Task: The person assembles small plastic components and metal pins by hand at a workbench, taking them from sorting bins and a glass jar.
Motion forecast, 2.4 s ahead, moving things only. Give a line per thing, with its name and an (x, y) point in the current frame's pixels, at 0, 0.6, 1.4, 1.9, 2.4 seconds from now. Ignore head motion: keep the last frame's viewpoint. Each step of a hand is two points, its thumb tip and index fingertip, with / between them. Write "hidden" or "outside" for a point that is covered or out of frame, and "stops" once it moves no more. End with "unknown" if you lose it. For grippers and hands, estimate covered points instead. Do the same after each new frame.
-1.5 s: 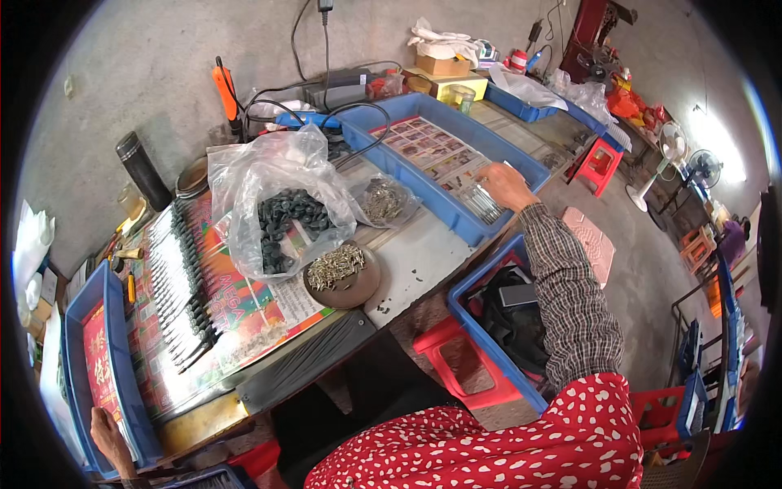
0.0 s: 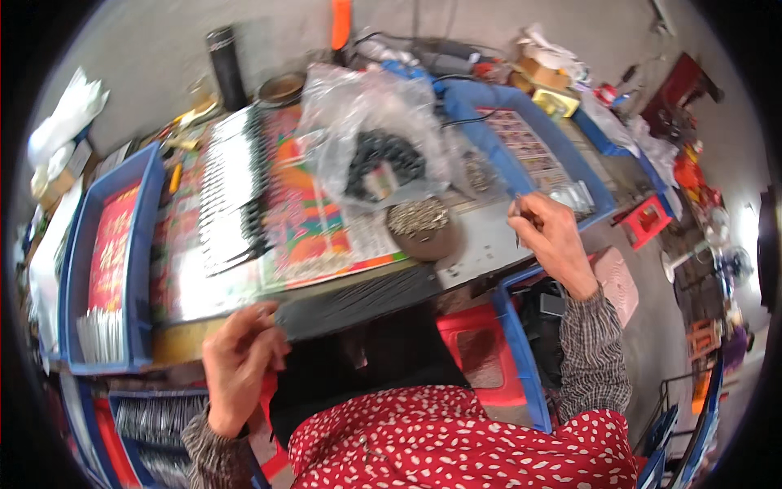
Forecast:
flat metal tweezer half: hidden (333, 348) (347, 348) (351, 349) (357, 357)
flat metal tweezer half: (517, 224) (384, 327) (357, 345) (359, 345) (362, 353)
left hand: (268, 334)/(273, 308) (338, 346)/(336, 331) (352, 346)/(351, 340) (353, 347)/(356, 341) (358, 354)/(363, 346)
right hand: (516, 219)/(525, 221) (375, 342)/(379, 334) (356, 360)/(339, 321) (357, 362)/(340, 321) (365, 360)/(343, 317)

